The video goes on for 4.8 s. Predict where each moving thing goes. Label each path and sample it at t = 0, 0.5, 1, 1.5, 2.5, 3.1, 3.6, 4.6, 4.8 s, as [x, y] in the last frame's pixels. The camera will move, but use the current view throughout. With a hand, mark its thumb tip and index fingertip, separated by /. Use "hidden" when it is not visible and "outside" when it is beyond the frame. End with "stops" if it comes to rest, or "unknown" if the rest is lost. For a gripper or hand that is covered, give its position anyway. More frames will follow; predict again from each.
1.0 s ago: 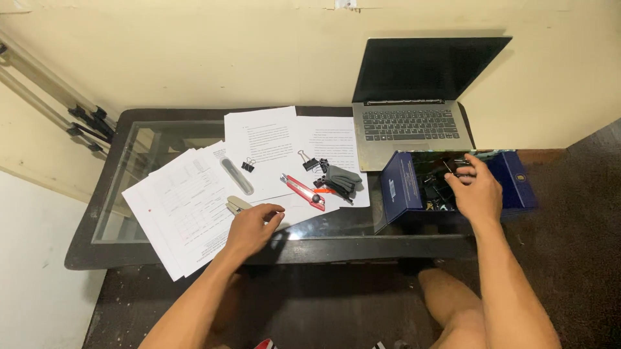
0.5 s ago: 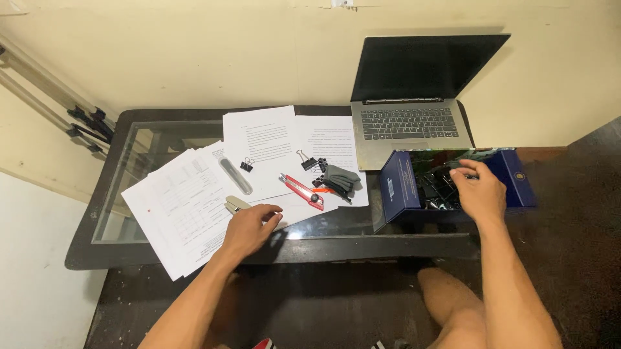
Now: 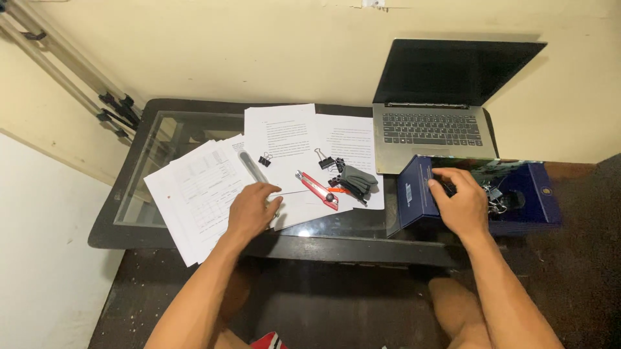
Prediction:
small black binder clip: [265, 160] [265, 160] [277, 162] [290, 165] [303, 175] [306, 200] [307, 192] [300, 180] [304, 185]
dark gray cloth: [358, 181] [358, 181] [358, 181] [345, 176] [306, 207] [316, 206] [314, 203] [315, 201] [319, 199]
left hand: [279, 199]/[279, 191] [258, 193]/[253, 176] [260, 169]/[263, 164] [278, 170]/[281, 168] [291, 180]/[298, 177] [294, 190]/[299, 192] [292, 188]/[296, 192] [292, 182]/[291, 186] [294, 186]/[296, 187]
right hand: [433, 182]/[435, 172] [403, 197]/[406, 187] [387, 198]/[388, 185] [352, 188]/[351, 170] [303, 185]/[302, 166] [310, 195]/[307, 186] [310, 192]/[319, 189] [319, 190]/[314, 186] [325, 187]/[319, 180]

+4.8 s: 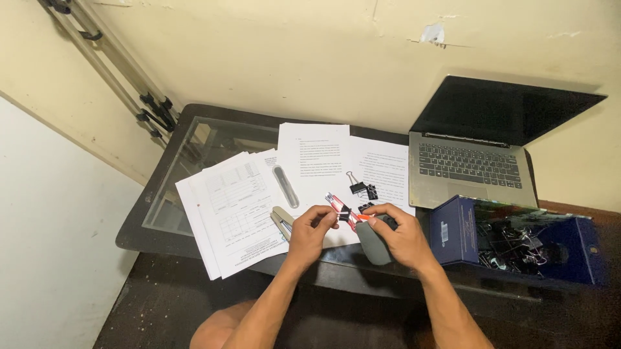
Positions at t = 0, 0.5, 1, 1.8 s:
small black binder clip: [344, 213] [350, 228] [353, 225] [349, 235]
dark gray cloth: [374, 240] [369, 249] [367, 247] [367, 254]
right hand: [369, 219]/[363, 211] [356, 232]/[354, 217] [356, 228]/[356, 212] [354, 236]/[353, 224]

